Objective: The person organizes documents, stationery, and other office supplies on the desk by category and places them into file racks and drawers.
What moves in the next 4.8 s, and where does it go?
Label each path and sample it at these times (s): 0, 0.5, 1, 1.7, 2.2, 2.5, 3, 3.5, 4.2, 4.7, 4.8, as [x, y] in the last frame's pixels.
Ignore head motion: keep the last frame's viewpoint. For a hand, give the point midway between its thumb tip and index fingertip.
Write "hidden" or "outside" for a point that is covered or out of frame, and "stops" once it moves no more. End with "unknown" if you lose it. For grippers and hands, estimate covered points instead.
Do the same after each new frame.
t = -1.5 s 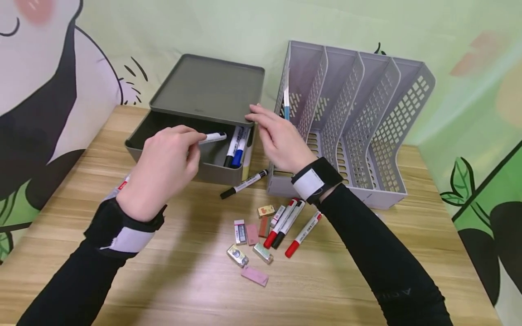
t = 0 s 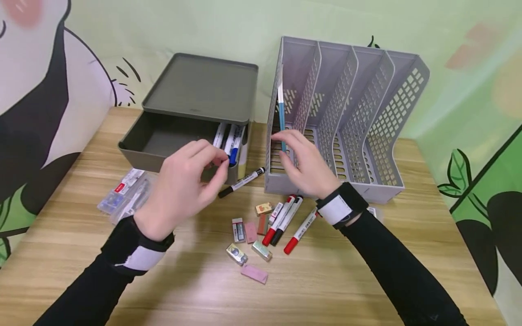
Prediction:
white marker with red cap: [301, 232] [301, 232] [299, 235] [289, 221] [280, 213] [275, 210] [272, 201] [259, 171] [198, 137] [187, 136] [186, 137]
left hand: [227, 165] [257, 220] [264, 226] [269, 215] [275, 211] [275, 210] [263, 204] [253, 177] [199, 143] [189, 140] [189, 138]
right hand: [272, 146] [295, 202] [304, 216] [301, 210] [290, 204] [285, 203] [292, 189] [290, 178] [257, 125] [235, 120] [235, 122]

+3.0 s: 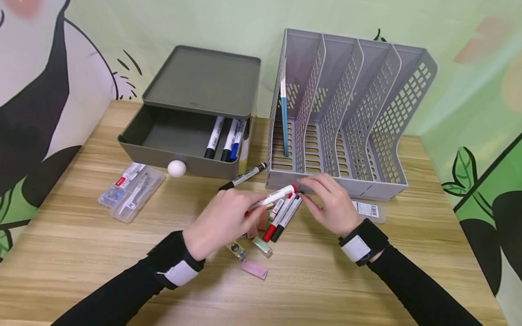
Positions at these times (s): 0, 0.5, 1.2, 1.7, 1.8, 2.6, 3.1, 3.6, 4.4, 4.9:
white marker with red cap: [273, 197] [260, 167] [199, 132] [187, 131] [186, 132] [214, 137] stops
white marker with black cap: [286, 218] [286, 218] [286, 218] [286, 218] [286, 218] [286, 218] [286, 218] [286, 218] [286, 223] [291, 228]
left hand: [264, 201] [255, 173] [200, 138] [190, 134] [190, 133] [214, 138] [215, 134] [256, 189] [265, 219] [264, 219]
right hand: [294, 186] [291, 175] [259, 120] [236, 115] [237, 117] unknown

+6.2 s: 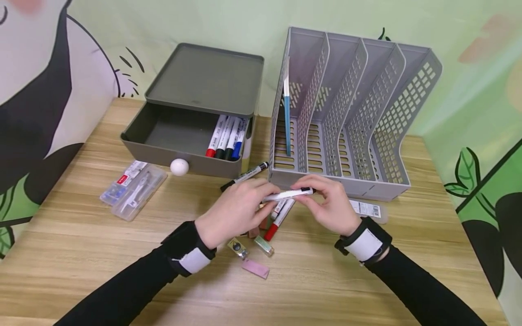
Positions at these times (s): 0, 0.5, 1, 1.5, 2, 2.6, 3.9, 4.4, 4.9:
white marker with black cap: [287, 195] [283, 193] [280, 189] [263, 162] [214, 134] [205, 127] [208, 134] stops
left hand: [274, 198] [273, 195] [270, 193] [257, 167] [214, 144] [207, 132] [214, 136] [235, 200] [244, 214]
right hand: [288, 191] [285, 187] [289, 178] [296, 159] [270, 126] [245, 117] [254, 120] [276, 167] [286, 196]

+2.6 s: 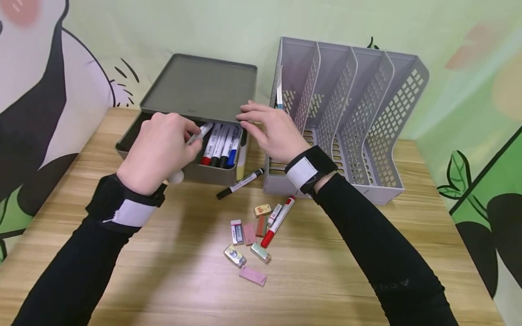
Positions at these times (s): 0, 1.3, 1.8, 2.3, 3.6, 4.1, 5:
white marker with red cap and red end: [278, 222] [278, 222] [278, 222] [277, 223] [288, 223] [277, 213] [266, 201]
left hand: [202, 139] [209, 143] [231, 206] [240, 220] [247, 221] [260, 211] [256, 204]
right hand: [239, 124] [248, 127] [271, 173] [282, 201] [295, 214] [282, 206] [282, 186]

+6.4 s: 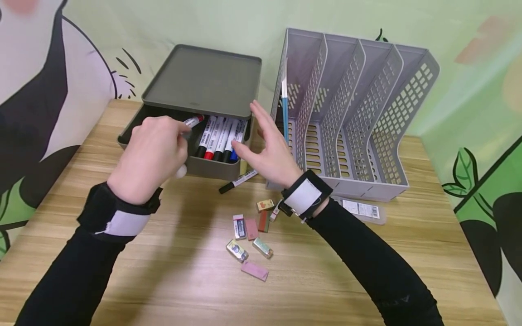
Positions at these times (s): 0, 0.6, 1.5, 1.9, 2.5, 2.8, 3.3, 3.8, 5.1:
white marker with red cap and red end: [189, 124] [201, 127] [199, 136] stops
white marker with black cap and black end: [240, 180] [240, 180] [240, 180] [240, 180] [240, 180] [240, 180] [245, 178] [241, 191] [257, 189]
left hand: [188, 138] [205, 138] [186, 159] [167, 185] [202, 203] [224, 198] [230, 199] [223, 211] [245, 196]

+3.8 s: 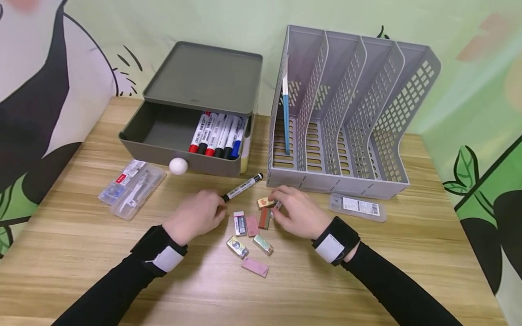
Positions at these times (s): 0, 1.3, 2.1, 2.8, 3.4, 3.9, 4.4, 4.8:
white marker with black cap and black end: [241, 188] [257, 186] [280, 177] [282, 173] [237, 138] [183, 127] [185, 120] [194, 124]
left hand: [224, 208] [246, 193] [271, 182] [275, 180] [226, 153] [180, 140] [187, 129] [194, 131]
right hand: [267, 201] [276, 172] [293, 159] [303, 154] [280, 148] [241, 152] stops

